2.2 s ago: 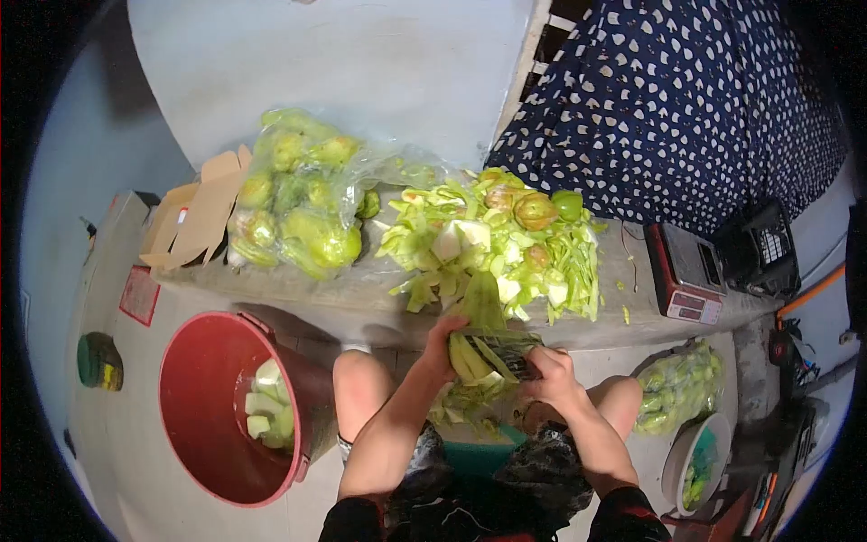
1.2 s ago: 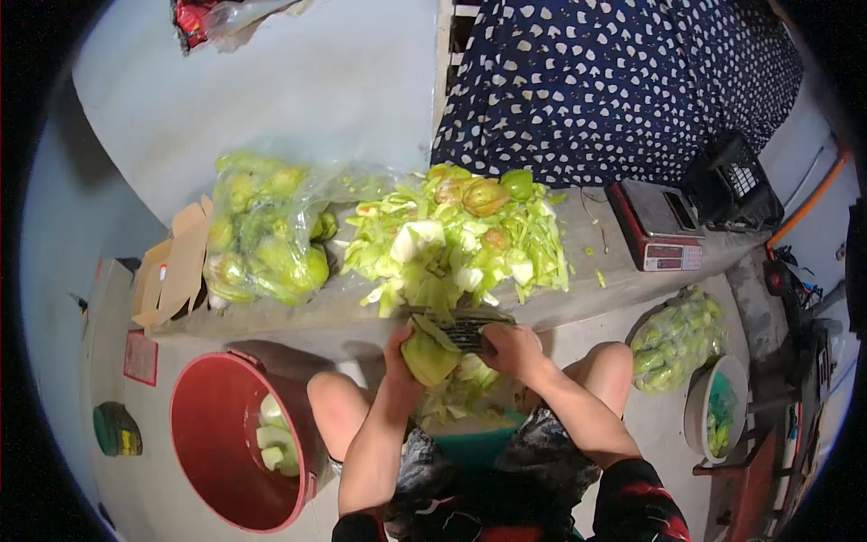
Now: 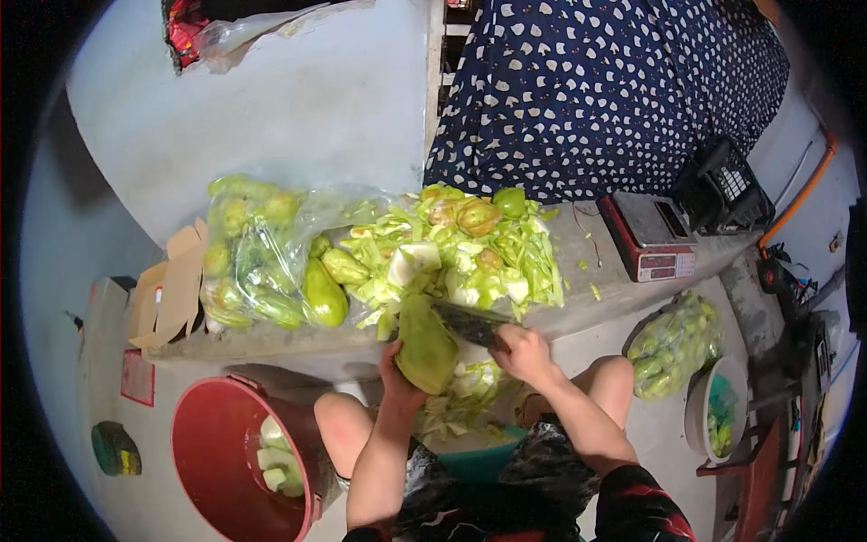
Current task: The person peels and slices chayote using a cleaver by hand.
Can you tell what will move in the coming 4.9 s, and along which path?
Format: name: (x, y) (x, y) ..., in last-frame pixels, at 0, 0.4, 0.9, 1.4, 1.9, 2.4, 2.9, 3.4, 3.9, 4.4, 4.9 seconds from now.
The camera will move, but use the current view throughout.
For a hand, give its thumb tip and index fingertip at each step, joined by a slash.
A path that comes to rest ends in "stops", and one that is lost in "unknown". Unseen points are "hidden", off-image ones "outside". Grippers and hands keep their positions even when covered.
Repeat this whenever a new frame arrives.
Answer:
pale green peeled chayote: (424, 347) (409, 342) (423, 335) (418, 347) (436, 333) (436, 338) (437, 350) (440, 356) (436, 350) (431, 334) (428, 344)
cleaver with dark patterned blade: (470, 325) (462, 352) (455, 376) (474, 354) (464, 375) (470, 366) (473, 354) (472, 344) (475, 327) (454, 379) (472, 351)
left hand: (392, 339)/(423, 322) (386, 337)/(411, 319) (397, 340)/(422, 321) (394, 342)/(419, 317) (412, 347)/(441, 329) (414, 349)/(443, 329) (416, 348)/(443, 326) (418, 352)/(444, 329) (409, 350)/(439, 327) (406, 339)/(432, 325) (405, 343)/(429, 324)
right hand: (492, 348)/(500, 338) (489, 368)/(493, 356) (483, 390)/(479, 373) (497, 375)/(494, 356) (496, 397)/(489, 374) (501, 384)/(499, 368) (496, 381)/(495, 358) (496, 372)/(497, 351) (495, 349)/(506, 346) (487, 394)/(482, 377) (495, 370)/(499, 360)

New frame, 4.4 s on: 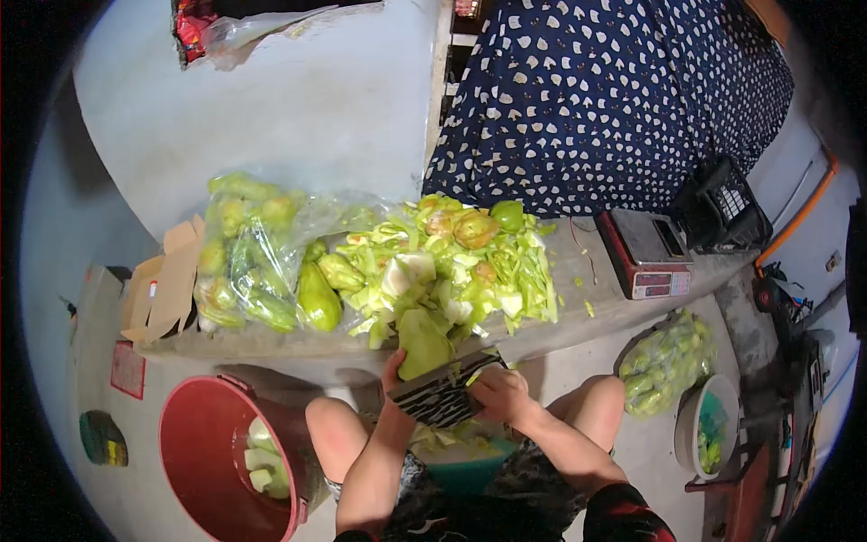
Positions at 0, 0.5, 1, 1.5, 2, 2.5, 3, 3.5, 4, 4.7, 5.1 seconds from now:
pale green peeled chayote: (423, 346) (419, 355) (422, 351) (430, 368) (428, 369) (424, 356) (423, 346) (416, 356) (421, 367) (413, 350) (413, 353)
cleaver with dark patterned blade: (444, 392) (463, 364) (458, 379) (463, 348) (460, 357) (469, 332) (444, 396) (460, 362) (461, 369) (451, 390) (452, 376)
left hand: (398, 350)/(424, 336) (397, 354)/(421, 335) (398, 362)/(426, 338) (407, 369)/(439, 341) (403, 364)/(434, 338) (394, 351)/(417, 334) (400, 355)/(430, 335) (394, 358)/(417, 335) (399, 367)/(428, 339) (386, 351)/(413, 335) (392, 352)/(418, 335)
right hand: (477, 408)/(472, 391) (486, 384)/(489, 374) (483, 392)/(486, 380) (486, 372)/(492, 361) (484, 375)/(491, 369) (485, 365)/(493, 360) (478, 409)/(474, 395) (482, 384)/(490, 373) (486, 383)/(492, 377) (484, 407)/(473, 388) (485, 394)/(483, 380)

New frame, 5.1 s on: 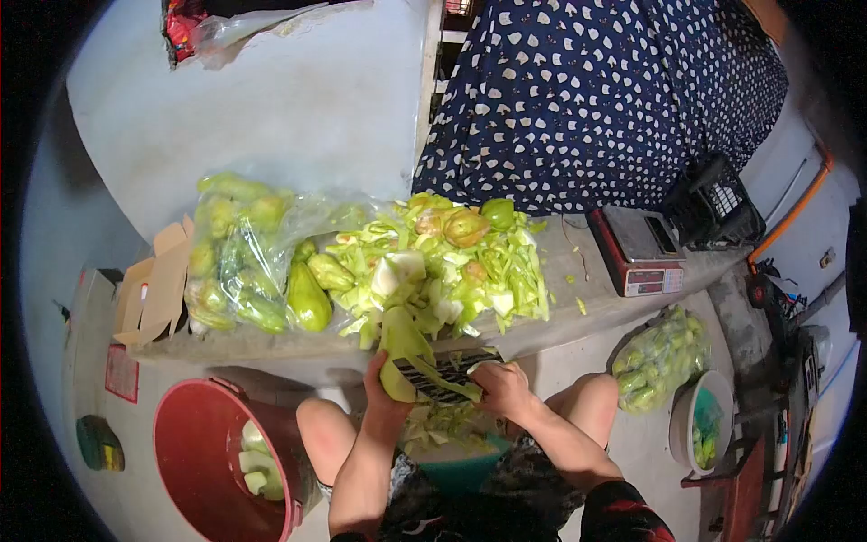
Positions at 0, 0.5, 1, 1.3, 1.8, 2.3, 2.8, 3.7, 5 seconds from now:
pale green peeled chayote: (402, 354) (406, 355) (416, 369) (405, 362) (417, 374) (397, 355) (392, 355) (400, 365) (390, 362)
cleaver with dark patterned blade: (443, 377) (441, 384) (458, 337) (447, 379) (453, 340) (443, 393) (443, 378) stops
left hand: (381, 353)/(408, 335) (380, 364)/(410, 342) (392, 365)/(419, 344) (382, 362)/(409, 340) (391, 373)/(424, 347) (366, 345)/(397, 330) (366, 347)/(398, 333) (372, 361)/(409, 340) (356, 351)/(390, 329)
right hand: (476, 394)/(474, 380) (469, 404)/(467, 380) (477, 367)/(483, 356) (477, 396)/(478, 376) (476, 370)/(483, 361) (477, 414)/(466, 391) (471, 405)/(467, 383) (468, 398)/(473, 382) (474, 393)/(475, 379)

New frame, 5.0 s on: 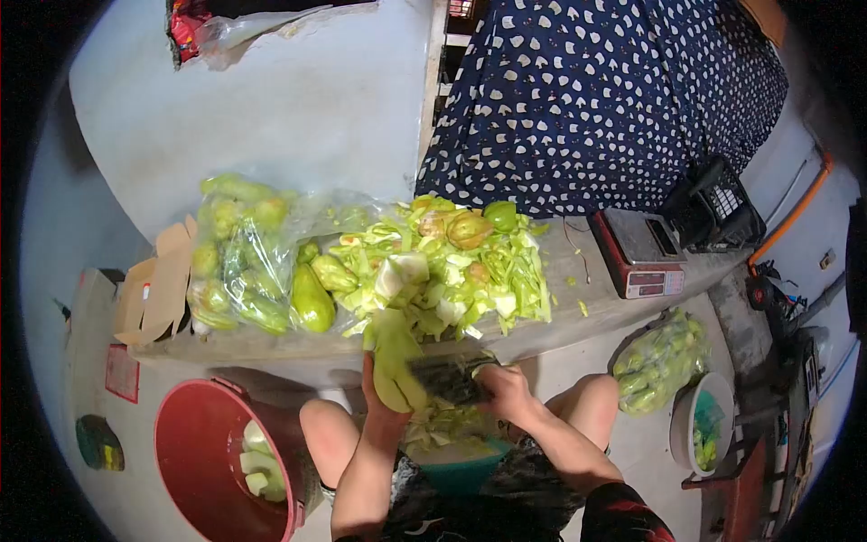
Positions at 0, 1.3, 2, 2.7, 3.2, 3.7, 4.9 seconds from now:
pale green peeled chayote: (394, 362) (387, 362) (404, 358) (408, 373) (418, 377) (405, 367) (395, 361)
cleaver with dark patterned blade: (451, 379) (444, 379) (447, 396) (442, 376) (442, 356) (449, 355) (443, 376)
left hand: (361, 351)/(394, 329) (362, 360)/(392, 338) (368, 361)/(413, 339) (371, 368)/(417, 342) (385, 372)/(421, 341) (366, 351)/(400, 332) (375, 357)/(403, 336)
right hand: (478, 393)/(479, 379) (472, 403)/(471, 387) (475, 416)/(476, 400) (472, 412)/(471, 389) (472, 385)/(480, 376) (474, 378)/(479, 372) (476, 399)/(476, 385)

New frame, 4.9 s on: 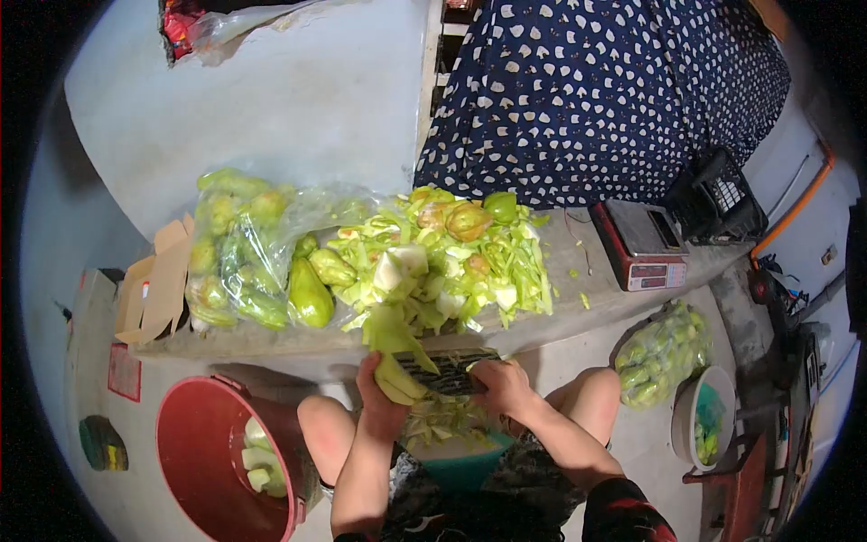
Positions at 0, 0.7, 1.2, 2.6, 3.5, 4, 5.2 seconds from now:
pale green peeled chayote: (393, 356) (408, 354) (414, 373) (425, 383) (399, 356) (394, 346) (405, 352)
cleaver with dark patterned blade: (443, 371) (445, 390) (451, 359) (451, 350) (428, 399) (435, 385) (438, 387)
left hand: (373, 353)/(401, 331) (389, 363)/(420, 344) (392, 368)/(423, 344) (401, 371)/(429, 346) (368, 350)/(415, 339) (367, 353)/(400, 330) (384, 363)/(418, 339)
right hand: (476, 395)/(476, 380) (474, 409)/(483, 395) (473, 386)/(476, 372) (477, 377)/(476, 358) (463, 408)/(457, 396) (471, 402)/(470, 386) (470, 402)/(473, 384)

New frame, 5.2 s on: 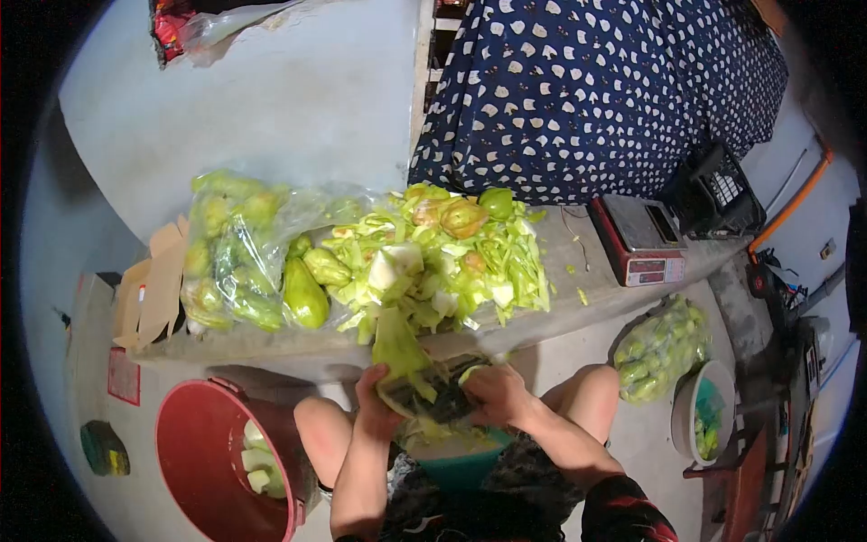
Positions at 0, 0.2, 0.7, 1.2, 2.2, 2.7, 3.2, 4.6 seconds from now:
pale green peeled chayote: (400, 355) (401, 369) (404, 372) (410, 376) (384, 355) (383, 362) (397, 357) (404, 354)
cleaver with dark patterned blade: (433, 389) (440, 371) (439, 366) (453, 337) (436, 373) (441, 385) (437, 390) (441, 381)
left hand: (378, 366)/(413, 341) (377, 367)/(410, 341) (379, 374)/(411, 342) (385, 383)/(414, 348) (367, 355)/(393, 333) (362, 365)/(388, 339) (379, 370)/(407, 344) (382, 353)/(405, 339)
right hand: (466, 403)/(469, 385) (473, 390)/(481, 376) (470, 385)/(477, 377) (468, 373)/(470, 355) (467, 400)/(460, 377) (470, 404)/(467, 383) (467, 411)/(465, 386) (473, 398)/(468, 377)

